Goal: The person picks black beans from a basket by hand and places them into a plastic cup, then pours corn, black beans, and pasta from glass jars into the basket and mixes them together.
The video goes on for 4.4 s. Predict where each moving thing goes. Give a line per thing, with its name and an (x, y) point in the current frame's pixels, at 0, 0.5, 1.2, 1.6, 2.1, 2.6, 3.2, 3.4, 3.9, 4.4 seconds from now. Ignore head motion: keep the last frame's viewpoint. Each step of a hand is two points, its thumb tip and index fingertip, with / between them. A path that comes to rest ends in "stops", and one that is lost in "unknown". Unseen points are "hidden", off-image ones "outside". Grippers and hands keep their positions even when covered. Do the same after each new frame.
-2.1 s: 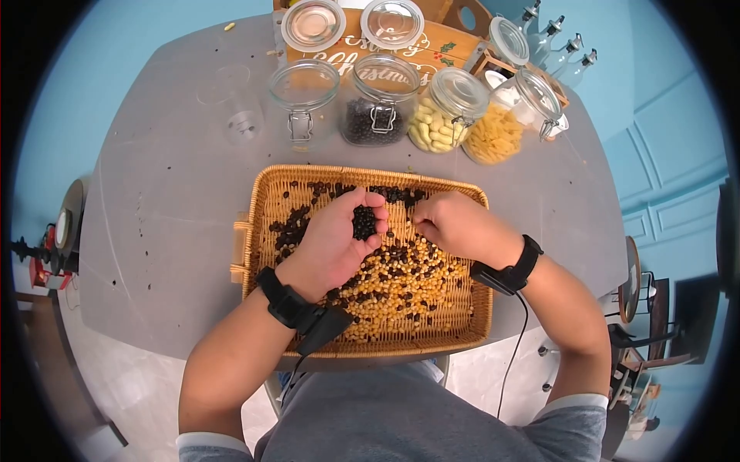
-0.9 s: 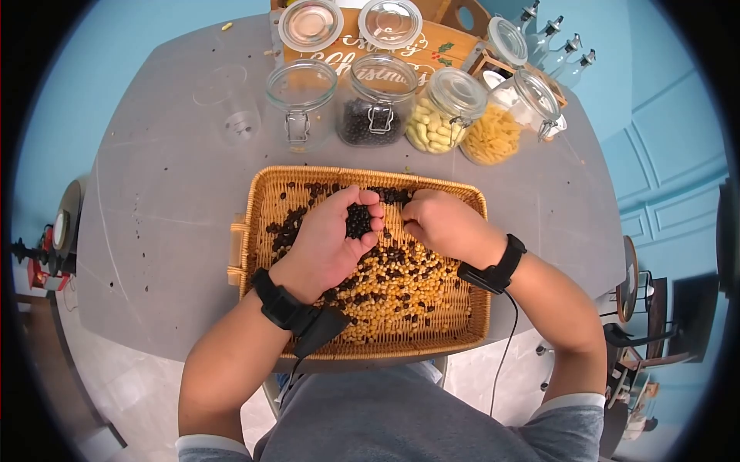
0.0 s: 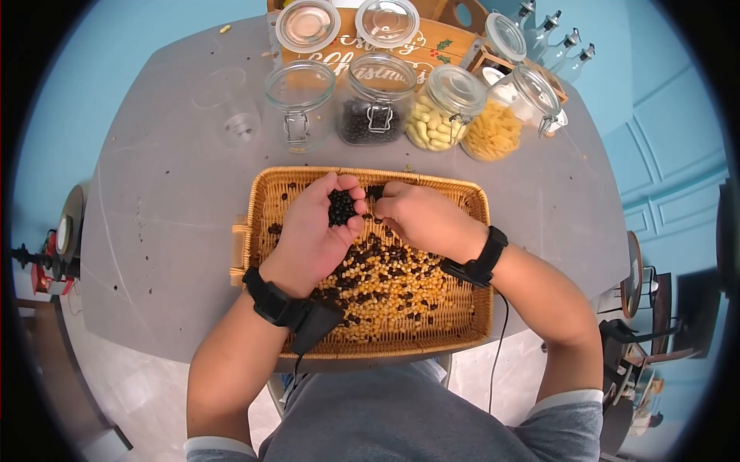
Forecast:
handful of black beans: (341, 207) (335, 203) (333, 202) (334, 190) (407, 223) (415, 231) (416, 41) (403, 62) (413, 219) (400, 41)
left hand: (332, 175)/(351, 183) (326, 172)/(343, 179) (321, 170)/(340, 176) (322, 159)/(340, 163) (403, 174)/(438, 176) (463, 237)/(451, 169) (267, 149)/(304, 150) (282, 145)/(315, 150) (375, 172)/(382, 168) (253, 135)/(266, 149)
right hand: (390, 223)/(387, 215) (394, 222)/(389, 215) (383, 207)/(380, 201) (388, 142)/(368, 148) (415, 177)/(397, 169) (433, 193)/(423, 189) (427, 16)/(411, 14) (416, 35)/(397, 32) (428, 164)/(392, 176) (406, 8)/(394, 20)

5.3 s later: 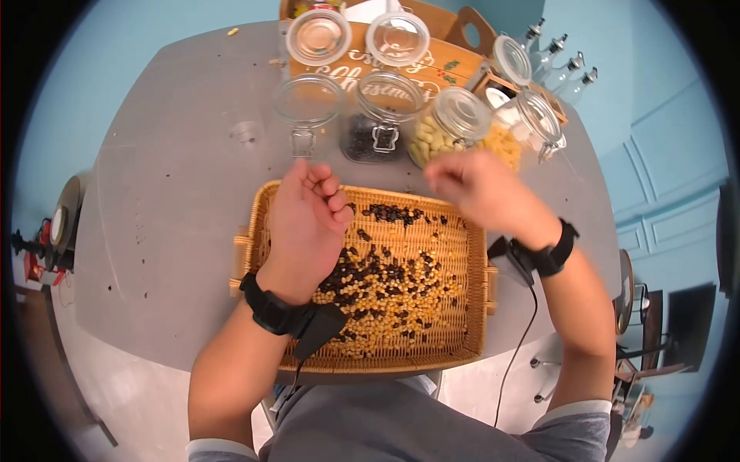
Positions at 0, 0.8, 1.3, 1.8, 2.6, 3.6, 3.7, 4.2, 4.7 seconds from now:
handful of black beans: hidden hidden (378, 243) (380, 246) (372, 234) (372, 232) (370, 231) (367, 230) (364, 226)
left hand: (302, 159)/(321, 175) (366, 200)/(386, 217) (374, 210)/(392, 220) (377, 211)/(395, 223) (357, 195)/(385, 206) (362, 198)/(388, 208) (361, 196)/(387, 206) (358, 195)/(381, 204) (358, 195)/(378, 198)
right hand: (442, 184)/(432, 180) (448, 230)/(444, 225) (440, 228)/(436, 227) (434, 236)/(427, 231) (432, 235)/(419, 226) (430, 237)/(424, 230) (424, 243)/(417, 235) (416, 240)/(411, 236) (424, 227)/(414, 215)

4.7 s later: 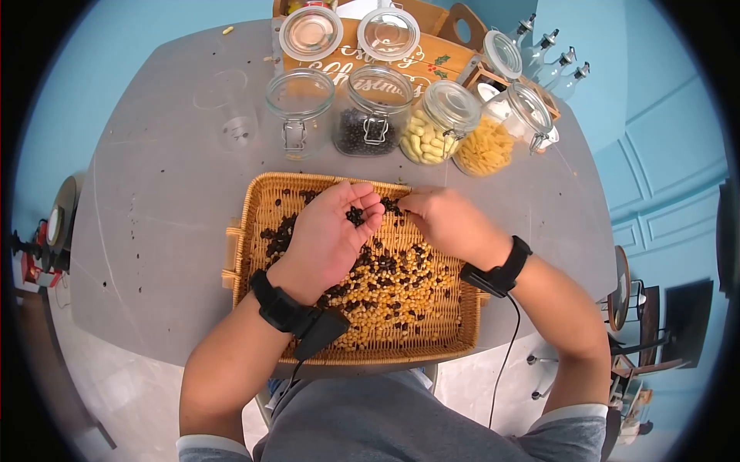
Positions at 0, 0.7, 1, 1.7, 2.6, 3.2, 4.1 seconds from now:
right hand: (415, 217)/(405, 206) (416, 242)/(408, 235) (411, 244)/(407, 240) (401, 230)/(398, 213) (402, 233)/(398, 220) (397, 220)/(391, 214) (381, 209)/(378, 207)

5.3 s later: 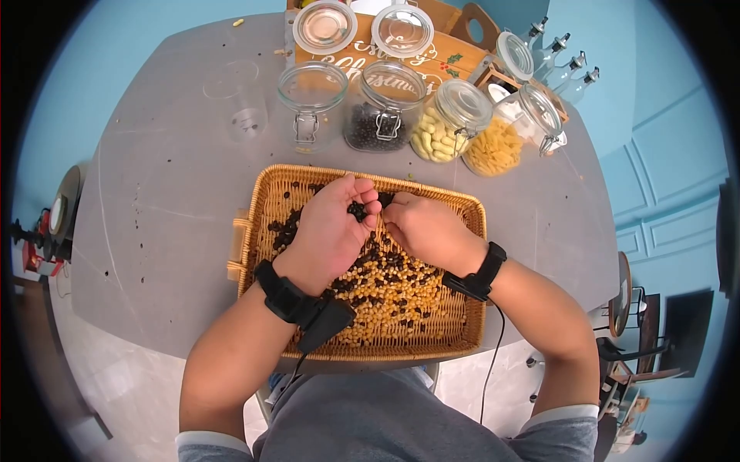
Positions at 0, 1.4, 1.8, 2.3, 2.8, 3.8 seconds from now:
handful of black beans: (357, 210) (364, 215) (372, 220) (373, 216) (366, 211) (368, 211)
left hand: (351, 178)/(367, 185) (357, 179)/(377, 190) (363, 183)/(388, 197) (364, 181)/(390, 194) (354, 178)/(379, 188) (356, 177)/(383, 189)
right hand: (395, 227)/(391, 220) (416, 210)/(410, 209) (414, 225)/(410, 216) (414, 201)/(408, 191) (415, 223)/(407, 216) (418, 220)/(413, 212)

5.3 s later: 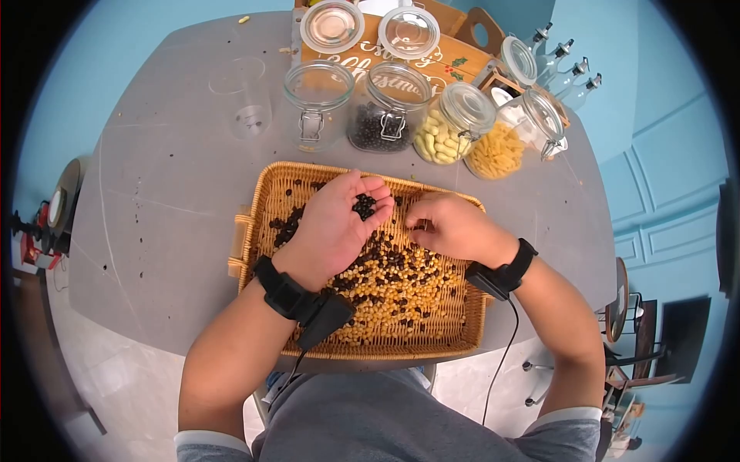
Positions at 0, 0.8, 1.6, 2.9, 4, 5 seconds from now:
handful of black beans: (363, 206) hidden (351, 196) (355, 196) (348, 192) (365, 212)
right hand: (415, 231)/(413, 227) (399, 245)/(395, 237) (393, 225)/(388, 217) (390, 185)/(387, 174) (414, 223)/(393, 205) (402, 215)/(395, 205)

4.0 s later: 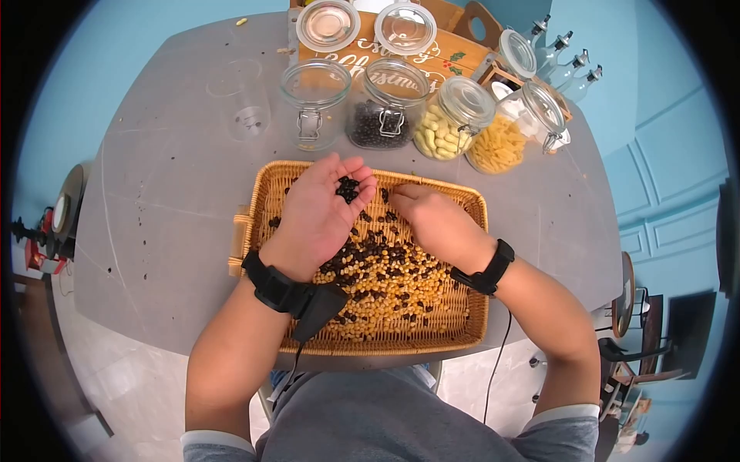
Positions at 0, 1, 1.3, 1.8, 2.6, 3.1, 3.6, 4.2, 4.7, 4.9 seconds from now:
handful of black beans: (347, 188) (365, 208) (360, 202) (361, 204) (360, 202) (364, 206) (358, 196) (356, 199) (361, 202) (354, 194)
left hand: (332, 155)/(357, 163) (353, 169)/(378, 180) (348, 167)/(373, 178) (351, 170)/(375, 180) (349, 169)/(373, 179) (354, 172)/(376, 181) (342, 165)/(367, 172) (343, 167)/(365, 172) (347, 171)/(371, 180) (341, 164)/(364, 171)
right hand: (415, 218)/(393, 201) (401, 210)/(394, 200) (399, 225)/(392, 214) (403, 216)/(397, 209) (402, 240)/(406, 238) (401, 226)/(396, 218) (386, 243)/(379, 233) (394, 207)/(389, 203) (399, 220)/(396, 211) (398, 235)/(397, 229)

